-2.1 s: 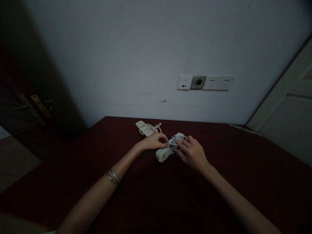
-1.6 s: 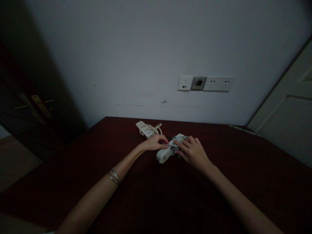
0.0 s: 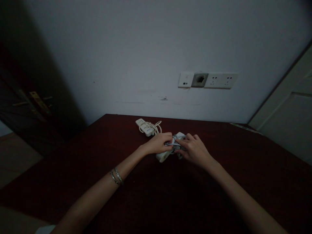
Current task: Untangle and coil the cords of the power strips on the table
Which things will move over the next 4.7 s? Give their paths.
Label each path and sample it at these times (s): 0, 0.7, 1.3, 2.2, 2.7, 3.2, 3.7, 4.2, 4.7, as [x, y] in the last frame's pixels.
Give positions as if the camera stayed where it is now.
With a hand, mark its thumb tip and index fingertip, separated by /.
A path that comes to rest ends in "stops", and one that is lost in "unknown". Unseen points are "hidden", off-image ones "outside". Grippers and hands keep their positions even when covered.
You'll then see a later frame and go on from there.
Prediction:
white and blue power strip with grey cord: [170, 147] [170, 147] [171, 145] [173, 145] [175, 140] [178, 136] [180, 132] [178, 129] [173, 130]
left hand: [172, 147]/[170, 147] [175, 150]/[169, 146] [173, 144]/[169, 143] [175, 150]/[173, 142] [173, 148]/[173, 138] [170, 146]/[176, 138] [170, 145]/[178, 137] [165, 141]/[174, 133] [167, 146]/[173, 136]
right hand: [177, 151]/[175, 141] [176, 149]/[176, 140] [178, 144]/[181, 143] [181, 142]/[186, 145] [183, 140]/[183, 135] [184, 141]/[181, 134] [187, 138]/[185, 132] [192, 135]/[192, 126] [171, 151]/[167, 143]

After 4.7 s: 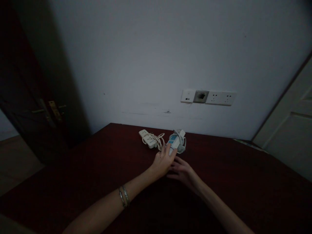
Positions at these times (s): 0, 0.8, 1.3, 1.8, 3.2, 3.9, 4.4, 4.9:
white and blue power strip with grey cord: [176, 144] [175, 147] [170, 146] [166, 152] stops
left hand: [171, 160]/[177, 150] [174, 158]/[175, 146] [148, 137]/[149, 134] [138, 141]/[141, 138] [140, 146]/[141, 143] stops
right hand: [174, 166]/[170, 157] [176, 155]/[175, 150] [172, 153]/[170, 151] [187, 158]/[185, 156] [192, 162]/[191, 156] stops

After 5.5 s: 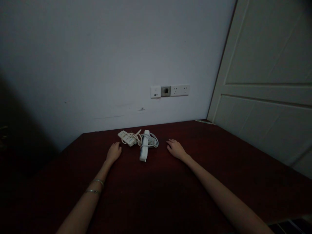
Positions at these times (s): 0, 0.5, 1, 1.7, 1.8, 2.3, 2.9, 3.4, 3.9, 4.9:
white and blue power strip with grey cord: [145, 146] [145, 146] [145, 146] [145, 146] [145, 146] [145, 147] [145, 146] [147, 139] [153, 144] [151, 151]
left hand: [120, 147]/[121, 144] [120, 147]/[121, 145] [115, 145]/[118, 144] [144, 145]/[142, 144] [146, 146]/[142, 144] [146, 147]/[143, 145] [146, 147]/[144, 144] [145, 144]/[146, 137] [147, 154]/[148, 139] [142, 144]/[141, 146]
right hand: [168, 146]/[166, 142] [168, 146]/[166, 142] [167, 146]/[166, 142] [167, 146]/[166, 142] [167, 146]/[166, 142] [167, 147]/[166, 143] [164, 145]/[161, 141] [158, 144]/[156, 138] [153, 151]/[153, 146] [151, 149]/[155, 150]

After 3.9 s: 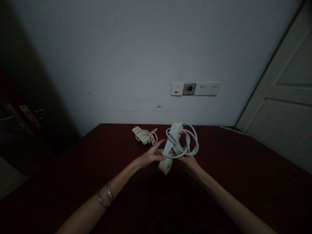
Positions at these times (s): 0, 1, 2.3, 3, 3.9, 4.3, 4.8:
white and blue power strip with grey cord: [171, 147] [168, 154] [166, 161] [165, 161] [167, 162] stops
left hand: [166, 159]/[166, 140] [160, 145]/[159, 147] [163, 153]/[163, 153] [162, 153]/[162, 152] [164, 153]/[163, 154] [162, 152]/[163, 151] [162, 150]/[163, 150]
right hand: [173, 156]/[172, 149] [169, 152]/[173, 154] [167, 159]/[171, 162] [170, 157]/[174, 162] [167, 159]/[169, 157] [168, 158]/[170, 158] [170, 158]/[171, 159]

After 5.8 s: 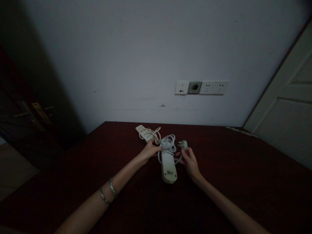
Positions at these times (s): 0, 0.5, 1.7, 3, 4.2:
white and blue power strip with grey cord: [168, 159] [167, 158] [171, 153] [162, 152] [169, 157]
left hand: [164, 150]/[160, 142] [160, 138]/[165, 148] [161, 137]/[163, 139] [162, 139]/[161, 134] [167, 149]/[165, 136]
right hand: [181, 150]/[182, 152] [182, 148]/[184, 151] [182, 146]/[182, 149] [187, 143]/[186, 141] [184, 144]/[183, 137]

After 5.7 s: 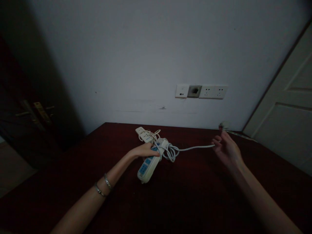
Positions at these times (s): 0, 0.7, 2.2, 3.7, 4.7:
white and blue power strip with grey cord: [153, 160] [153, 121] [160, 132] [160, 144] [162, 158]
left hand: [159, 155]/[159, 152] [152, 128]/[155, 111] [161, 135]/[162, 126] [159, 148]/[166, 136] [174, 132]/[175, 124]
right hand: [220, 131]/[220, 131] [208, 116]/[195, 123] [204, 121]/[201, 129] [192, 123]/[203, 124] [183, 128]/[194, 129]

